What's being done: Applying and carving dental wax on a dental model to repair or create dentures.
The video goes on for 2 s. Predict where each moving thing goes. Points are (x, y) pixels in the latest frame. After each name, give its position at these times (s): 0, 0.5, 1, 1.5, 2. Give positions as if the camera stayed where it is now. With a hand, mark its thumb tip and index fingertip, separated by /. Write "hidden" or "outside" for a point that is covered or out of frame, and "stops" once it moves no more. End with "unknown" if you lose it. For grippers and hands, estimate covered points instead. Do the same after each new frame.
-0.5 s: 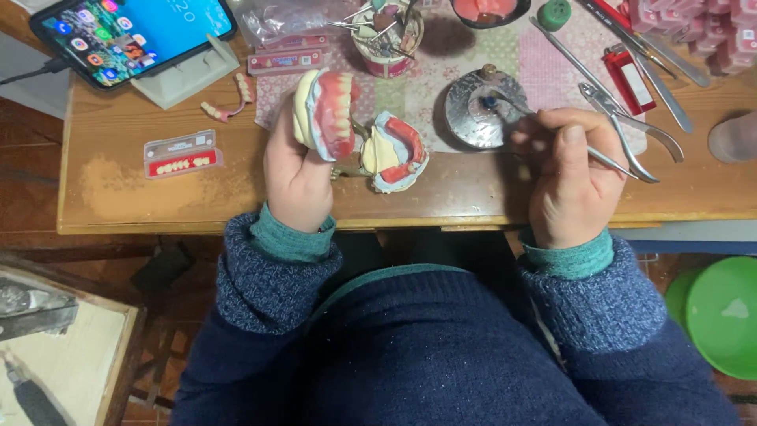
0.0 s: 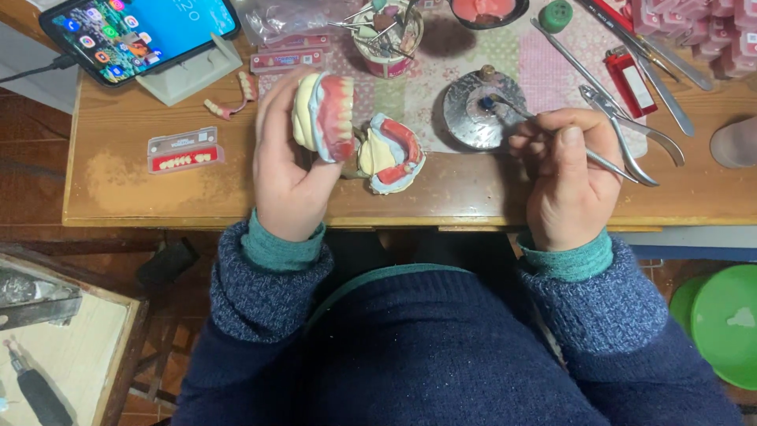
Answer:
metal wax carving tool: (564, 140) (473, 224) (436, 235) stops
left hand: (345, 141)/(303, 79) (394, 203)/(381, 156) (385, 193)/(378, 165) (386, 194)/(384, 169) (388, 196)/(385, 170)
right hand: (571, 129)/(551, 129) (454, 213)/(466, 204) (414, 224)/(441, 232) (409, 222)/(431, 232) (410, 223)/(425, 225)

